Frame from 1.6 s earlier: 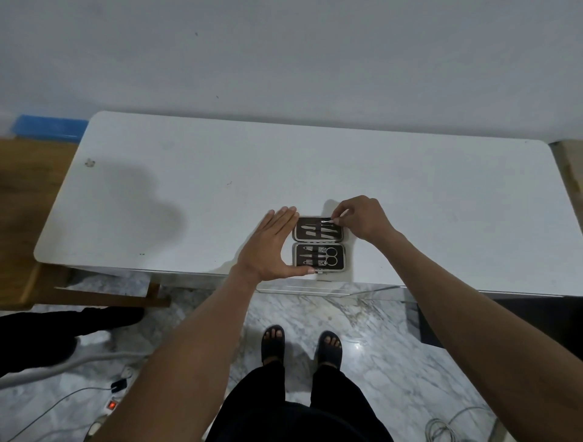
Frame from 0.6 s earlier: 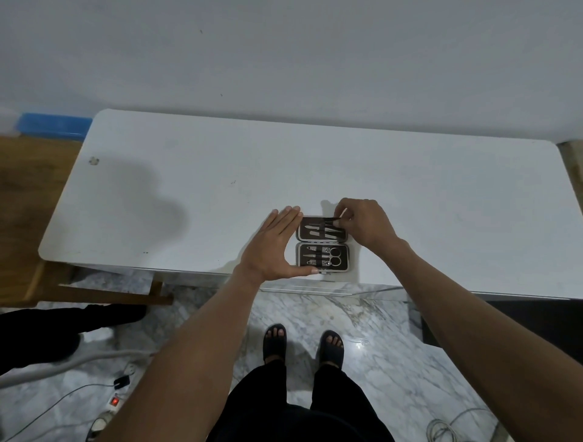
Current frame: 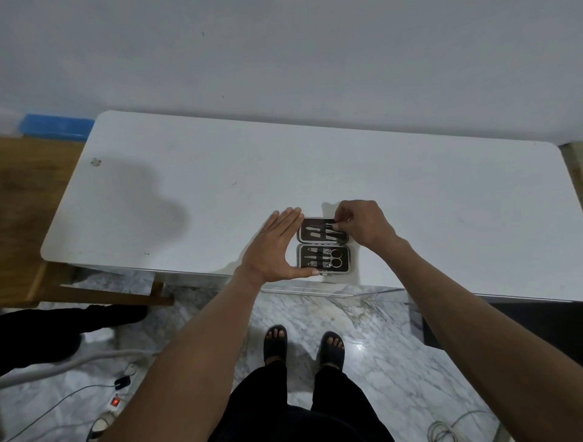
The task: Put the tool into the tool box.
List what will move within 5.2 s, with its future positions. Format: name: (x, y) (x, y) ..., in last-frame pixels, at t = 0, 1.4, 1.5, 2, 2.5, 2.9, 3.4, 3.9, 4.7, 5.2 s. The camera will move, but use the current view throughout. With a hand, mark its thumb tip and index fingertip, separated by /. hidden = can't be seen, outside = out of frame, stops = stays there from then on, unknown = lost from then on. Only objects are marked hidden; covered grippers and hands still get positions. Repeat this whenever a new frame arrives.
slim metal manicure tool: (335, 223) (336, 224) (335, 223) (334, 223) (336, 223) (333, 224) (333, 225) (331, 224) (322, 223) (324, 221)
right hand: (336, 228)/(338, 224) (341, 226)/(338, 222) (339, 226)/(336, 222) (337, 227)/(334, 222) (342, 224)/(339, 223) (340, 222)/(336, 223) (344, 220)/(339, 221) (341, 219)/(339, 219) (334, 217)/(332, 219) (347, 222)/(341, 218)

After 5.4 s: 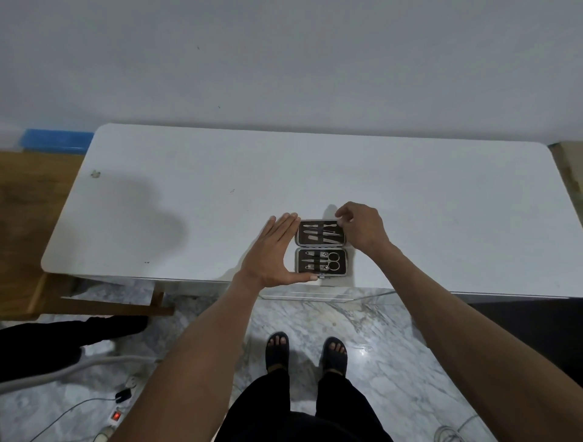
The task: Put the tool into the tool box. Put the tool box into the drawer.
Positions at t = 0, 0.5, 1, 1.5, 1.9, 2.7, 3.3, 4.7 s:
white drawer: (311, 291) (311, 291) (311, 291) (311, 291) (311, 291) (311, 291) (318, 293) (318, 310)
left hand: (316, 273)/(295, 216) (314, 263)/(292, 212) (313, 259)/(297, 219) (311, 258)/(304, 233) (308, 254)/(305, 232) (305, 269)/(296, 243) (312, 326)/(296, 297) (286, 360)/(270, 328)
right hand: (345, 220)/(338, 217) (348, 220)/(340, 217) (349, 236)/(343, 230) (343, 263)/(341, 256) (335, 256)/(335, 242) (340, 261)/(344, 244) (358, 326)/(362, 300) (356, 369)/(368, 337)

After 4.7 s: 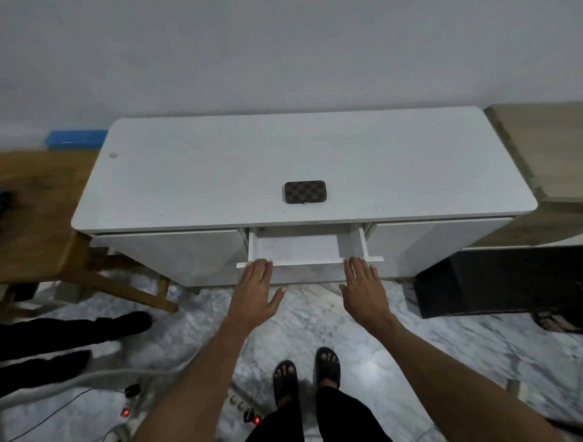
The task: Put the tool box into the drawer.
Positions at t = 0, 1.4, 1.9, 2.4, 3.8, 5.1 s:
brown checkered manicure case: (305, 191) (303, 191) (303, 192) (304, 199) (303, 255) (304, 261)
white drawer: (308, 251) (308, 261) stops
left hand: (283, 284)/(267, 264) (276, 208)/(252, 185) (275, 208)/(252, 183) (275, 209)/(252, 185) (274, 209)/(251, 184) (275, 268)/(267, 260)
right hand: (343, 287)/(351, 261) (303, 200)/(312, 173) (302, 204)/(307, 181) (313, 211)/(315, 197) (311, 264)/(304, 243) (341, 273)/(343, 252)

